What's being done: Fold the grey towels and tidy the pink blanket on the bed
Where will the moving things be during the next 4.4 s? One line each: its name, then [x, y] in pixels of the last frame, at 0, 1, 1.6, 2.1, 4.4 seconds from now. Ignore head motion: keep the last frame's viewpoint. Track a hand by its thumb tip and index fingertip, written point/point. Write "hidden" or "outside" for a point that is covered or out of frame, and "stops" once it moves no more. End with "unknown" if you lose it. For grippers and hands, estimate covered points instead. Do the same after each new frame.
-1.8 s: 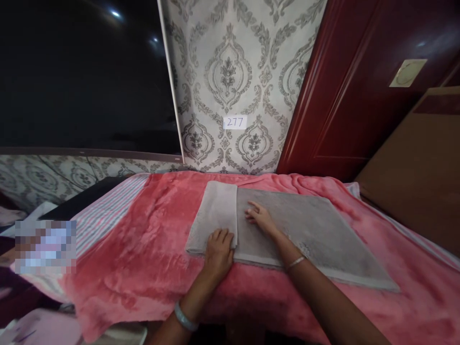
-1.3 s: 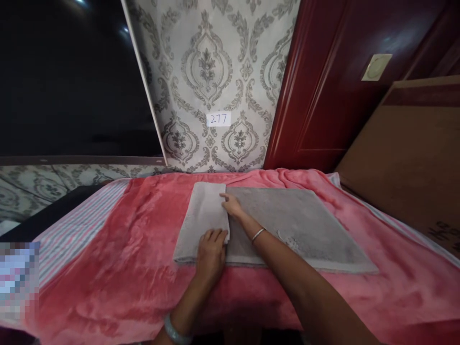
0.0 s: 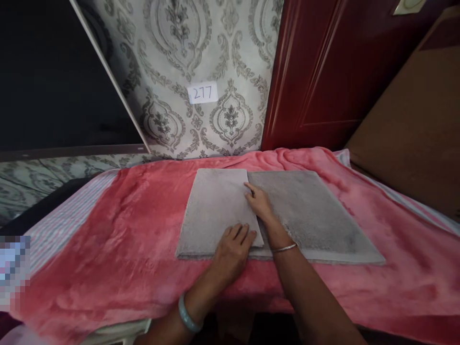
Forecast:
grey towel: [269, 214] [261, 219] stops
left hand: [246, 241]/[255, 232] [211, 227]/[208, 209] [212, 231]/[213, 216] [210, 211]/[214, 199] unknown
right hand: [248, 194]/[242, 183] [248, 195]/[250, 184] [249, 196]/[247, 183] [255, 197]/[250, 186] [249, 201]/[250, 190]

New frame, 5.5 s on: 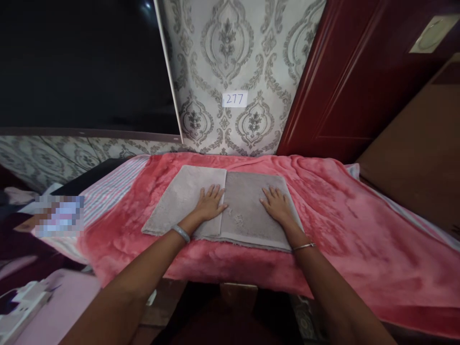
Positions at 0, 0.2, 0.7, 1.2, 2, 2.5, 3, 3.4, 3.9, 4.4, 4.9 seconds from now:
grey towel: [224, 205] [224, 205] [226, 205] [199, 203] stops
left hand: [227, 206]/[225, 191] [234, 221]/[229, 203] [237, 239]/[232, 221] [205, 210]/[210, 200] unknown
right hand: [263, 200]/[264, 190] [276, 206]/[278, 196] [292, 212]/[281, 209] [222, 173]/[221, 162] [250, 201]/[250, 198] [250, 203]/[249, 199] [227, 203]/[224, 195] [201, 227]/[197, 212] [220, 175]/[219, 165] [224, 176]/[222, 171] [229, 174]/[226, 172]

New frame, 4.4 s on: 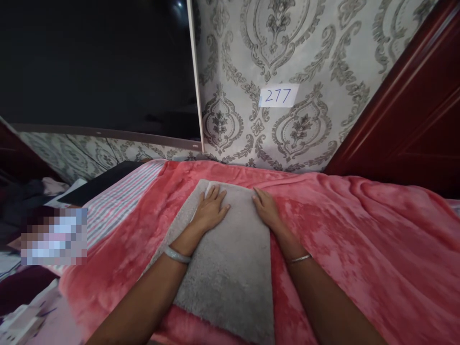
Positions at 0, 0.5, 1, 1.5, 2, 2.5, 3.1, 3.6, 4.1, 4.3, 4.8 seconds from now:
grey towel: [221, 251] [221, 251] [221, 251] [221, 251] [221, 251] [221, 251] [216, 263] [215, 259] hidden hidden [299, 309]
left hand: [228, 206]/[226, 192] [230, 207]/[230, 191] [236, 206]/[231, 192] [214, 214]/[211, 201] [186, 245]/[184, 233] [172, 259]/[167, 241] [153, 276]/[165, 234] [173, 265]/[184, 246] [161, 277]/[180, 240] [161, 239]/[174, 203] [225, 174]/[222, 166]
right hand: [252, 197]/[249, 188] [259, 193]/[255, 190] [247, 194]/[249, 179] [239, 204]/[241, 193] [239, 205]/[242, 194] [255, 226]/[249, 212] [276, 299]/[249, 274] [271, 294]/[244, 273] [314, 285]/[290, 251] outside/[385, 239] [332, 185]/[330, 180]

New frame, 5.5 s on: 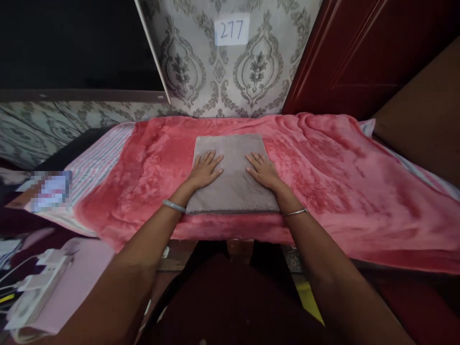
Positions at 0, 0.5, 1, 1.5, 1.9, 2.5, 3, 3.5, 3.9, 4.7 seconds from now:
left hand: [222, 170]/[222, 156] [193, 203]/[195, 188] [198, 208]/[202, 198] [206, 215]/[202, 194] [203, 206]/[195, 188] [213, 208]/[212, 204] [199, 207]/[205, 197] [224, 207]/[221, 187] [220, 198]/[222, 187] [248, 215]/[258, 199]
right hand: [246, 168]/[245, 157] [280, 201]/[273, 188] [282, 207]/[275, 189] [267, 210]/[273, 188] [228, 210]/[218, 195] [226, 198]/[219, 191] [243, 192]/[238, 180] [250, 196]/[249, 181] [265, 195]/[259, 184] [234, 175]/[227, 164]

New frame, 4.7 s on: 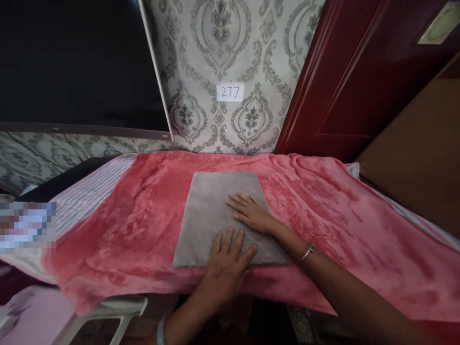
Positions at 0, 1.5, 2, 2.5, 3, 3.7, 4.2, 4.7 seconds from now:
left hand: [246, 267]/[257, 247] [228, 197]/[227, 182] [218, 192]/[209, 183] [213, 208]/[208, 195] [228, 244]/[224, 220] [189, 234]/[184, 219] [186, 235]/[184, 221] [237, 250]/[238, 227]
right hand: [232, 215]/[225, 202] [233, 190]/[230, 179] [230, 196]/[228, 186] [233, 201]/[230, 192] [241, 219]/[235, 205] [277, 237]/[275, 220] [278, 239]/[274, 223] [245, 241]/[240, 221]

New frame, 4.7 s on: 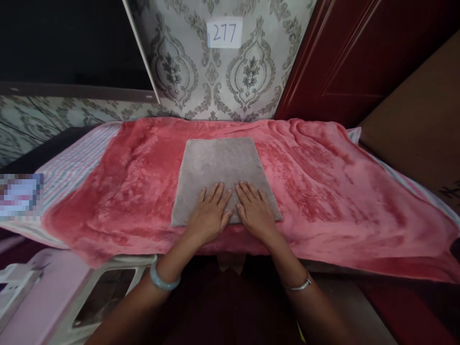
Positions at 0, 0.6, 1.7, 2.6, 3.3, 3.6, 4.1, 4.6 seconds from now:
left hand: [231, 211]/[232, 191] [197, 213]/[192, 195] [206, 156]/[197, 150] [215, 151]/[211, 145] [193, 145]/[191, 141] [238, 162]/[240, 150] [210, 149]/[205, 143] [244, 152]/[242, 145]
right hand: [238, 203]/[234, 186] [239, 204]/[234, 187] [230, 162]/[228, 152] [224, 152]/[224, 145] [244, 145]/[243, 141] [250, 134]/[246, 129] [268, 140]/[259, 133] [271, 143]/[263, 135]

